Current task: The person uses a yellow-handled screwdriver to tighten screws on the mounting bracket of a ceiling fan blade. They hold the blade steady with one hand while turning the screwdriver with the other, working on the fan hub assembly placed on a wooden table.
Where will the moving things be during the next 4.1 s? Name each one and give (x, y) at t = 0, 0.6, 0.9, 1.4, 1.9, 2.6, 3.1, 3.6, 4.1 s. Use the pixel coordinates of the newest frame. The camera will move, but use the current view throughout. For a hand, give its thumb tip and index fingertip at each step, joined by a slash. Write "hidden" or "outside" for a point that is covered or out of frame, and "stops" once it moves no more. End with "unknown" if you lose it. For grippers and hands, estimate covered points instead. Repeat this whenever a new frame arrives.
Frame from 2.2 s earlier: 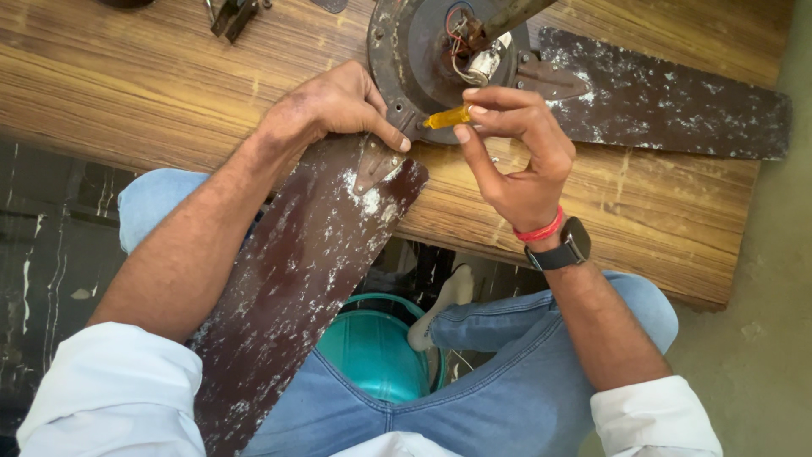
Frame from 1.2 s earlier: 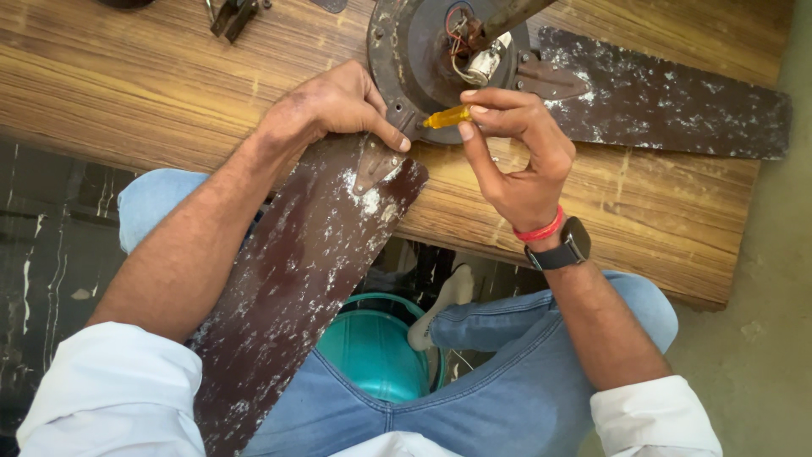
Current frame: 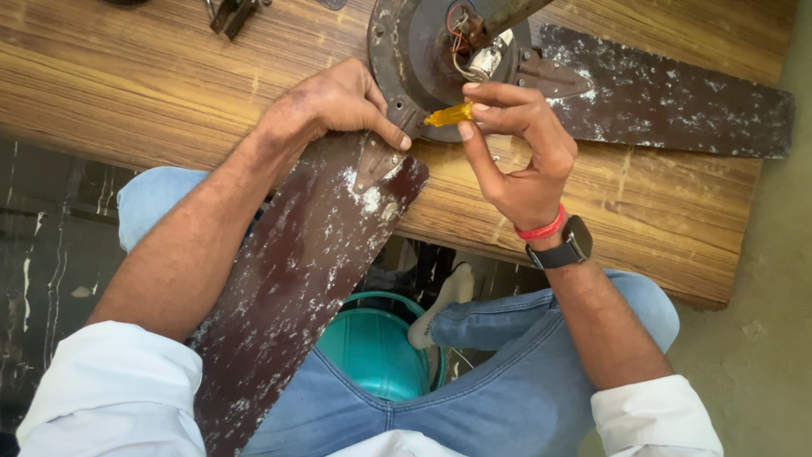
yellow-handled screwdriver: (450, 114) (450, 115) (450, 117) (451, 115) (450, 115) (450, 122) (449, 121) (577, 126) (529, 151)
right hand: (466, 123)/(481, 119) (464, 120)/(481, 116) (463, 121)/(478, 110) (463, 122)/(468, 89) (459, 119)/(470, 97) (458, 127)/(473, 116) (455, 127)/(472, 119) (596, 103)/(584, 79) (495, 153)/(515, 143)

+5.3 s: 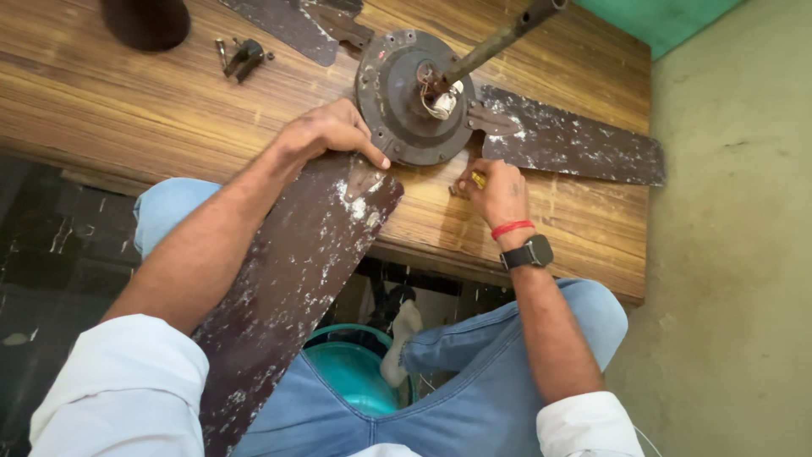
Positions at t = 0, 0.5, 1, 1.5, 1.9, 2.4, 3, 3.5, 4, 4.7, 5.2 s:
yellow-handled screwdriver: (478, 179) (465, 158) (411, 126) (419, 118) (417, 123) (411, 126) (409, 128) (407, 126) (409, 124) (415, 105) (414, 111)
small metal screw: (453, 190) (442, 152) (381, 124) (388, 116) (382, 126) (381, 128) (380, 131) stops
left hand: (378, 164)/(368, 156) (385, 163)/(373, 155) (387, 158)/(387, 149) (388, 160)/(381, 153) (389, 161)/(384, 154) (389, 162)/(387, 151) (389, 162)/(387, 153) (390, 162)/(388, 152) (388, 163)/(386, 152) (385, 162)/(376, 157) (386, 161)/(375, 156)
right hand: (462, 182)/(466, 175) (442, 157)/(444, 146) (391, 129)/(381, 114) (396, 120)/(394, 105) (392, 129)/(390, 115) (388, 132)/(383, 117) (385, 133)/(382, 117) (379, 131)/(387, 121) (380, 132)/(384, 113) (427, 104)/(433, 69) (422, 112)/(429, 85)

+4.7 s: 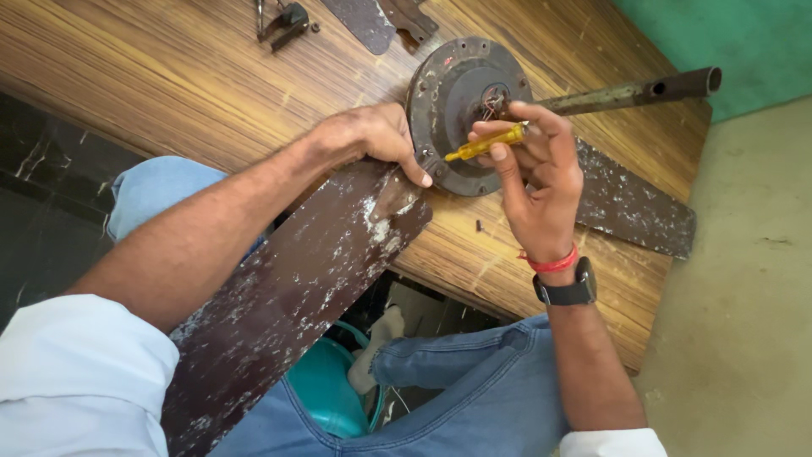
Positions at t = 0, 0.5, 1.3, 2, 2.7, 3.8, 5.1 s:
yellow-handled screwdriver: (483, 145) (478, 149) (469, 147) (459, 151) stops
right hand: (498, 146)/(517, 110) (486, 151)/(506, 124) (481, 150)/(494, 122) (470, 156)/(489, 140) (464, 162)/(484, 151) (470, 161)/(483, 157) (475, 153)/(485, 156)

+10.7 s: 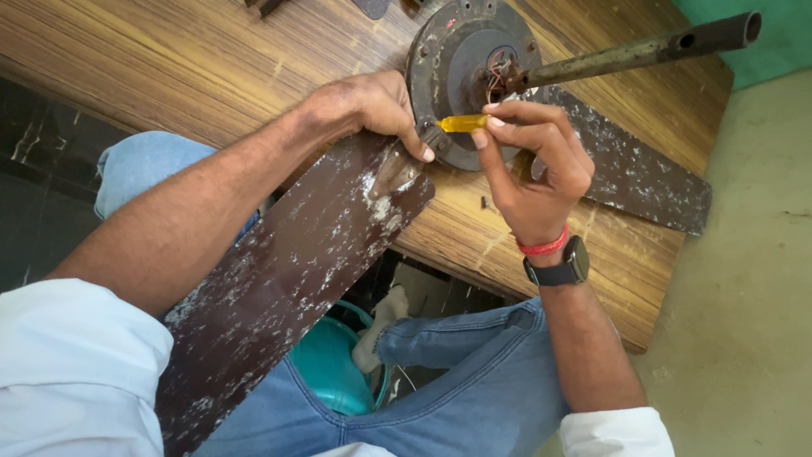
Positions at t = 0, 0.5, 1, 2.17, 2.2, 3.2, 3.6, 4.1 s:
yellow-handled screwdriver: (463, 123) (463, 124) (463, 124) (463, 124) (463, 124) (467, 123) (474, 118) (493, 117)
small metal screw: (426, 126) (426, 125) (426, 125) (427, 125) (427, 125) (430, 123) (442, 123) (464, 126)
right hand: (481, 127)/(495, 130) (481, 128)/(495, 131) (480, 128)/(494, 131) (481, 129)/(497, 132) (482, 129)/(497, 133) (484, 129)/(501, 131) (490, 124)/(507, 120) (505, 125)/(521, 116)

